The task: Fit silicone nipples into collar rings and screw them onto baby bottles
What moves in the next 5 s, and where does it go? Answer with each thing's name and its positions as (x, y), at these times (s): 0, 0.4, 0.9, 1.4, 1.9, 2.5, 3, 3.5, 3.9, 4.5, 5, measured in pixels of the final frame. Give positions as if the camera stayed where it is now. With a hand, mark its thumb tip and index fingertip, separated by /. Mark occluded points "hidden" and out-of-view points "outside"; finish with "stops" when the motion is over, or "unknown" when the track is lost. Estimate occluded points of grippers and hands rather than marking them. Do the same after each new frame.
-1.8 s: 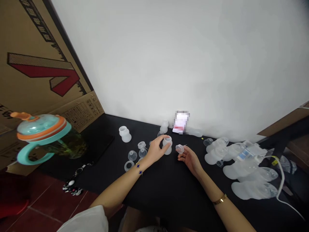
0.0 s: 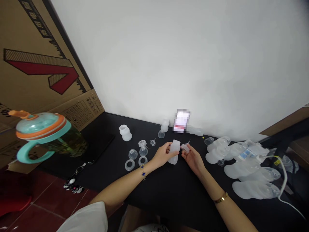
left hand: (179, 153)/(176, 146) (179, 153)/(176, 147) (179, 154)/(177, 148) (176, 147)/(175, 146) (173, 145)/(174, 146) (174, 150)/(173, 146) (176, 153)/(176, 147) (177, 153)/(176, 147) stops

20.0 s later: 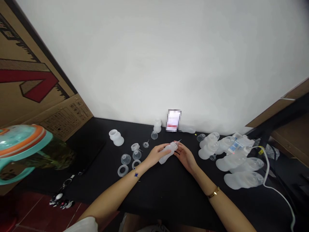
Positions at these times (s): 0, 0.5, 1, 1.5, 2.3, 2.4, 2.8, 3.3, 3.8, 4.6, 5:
left hand: (171, 150)/(172, 144) (171, 150)/(172, 145) (172, 150)/(172, 145) (171, 150)/(172, 145) (171, 149)/(172, 145) (171, 150)/(172, 145) (172, 151)/(172, 146) (171, 149)/(173, 146) (171, 149)/(172, 146) (173, 155)/(172, 147) (172, 150)/(175, 153)
right hand: (179, 145)/(175, 142) (178, 145)/(177, 145) (177, 144)/(178, 146) (178, 145)/(175, 143) (178, 145)/(176, 145) (178, 144)/(176, 145) (178, 144)/(178, 146) (179, 143)/(178, 146) (178, 144)/(175, 143) (178, 145)/(178, 149) (179, 144)/(175, 144)

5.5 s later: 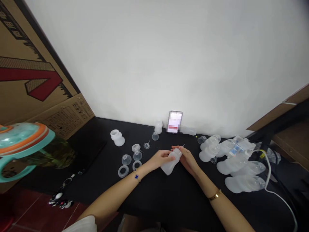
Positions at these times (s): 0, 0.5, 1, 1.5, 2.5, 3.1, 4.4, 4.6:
frosted baby bottle body: (170, 162) (170, 162) (170, 162) (170, 162) (170, 162) (170, 162) (169, 152) (169, 153)
collar ring with silicone nipple: (178, 153) (177, 153) (177, 153) (176, 153) (176, 152) (176, 152) (170, 141) (170, 142)
left hand: (176, 158)/(177, 157) (176, 160)/(177, 156) (176, 160)/(175, 157) (176, 160)/(175, 157) (176, 160)/(175, 155) (176, 159)/(175, 154) (169, 150)/(168, 144) (169, 151)/(169, 144)
right hand: (180, 146)/(174, 147) (179, 147)/(173, 147) (178, 147)/(173, 147) (178, 147)/(174, 147) (178, 147)/(174, 147) (178, 146)/(174, 147) (171, 155)/(169, 147) (171, 156)/(168, 149)

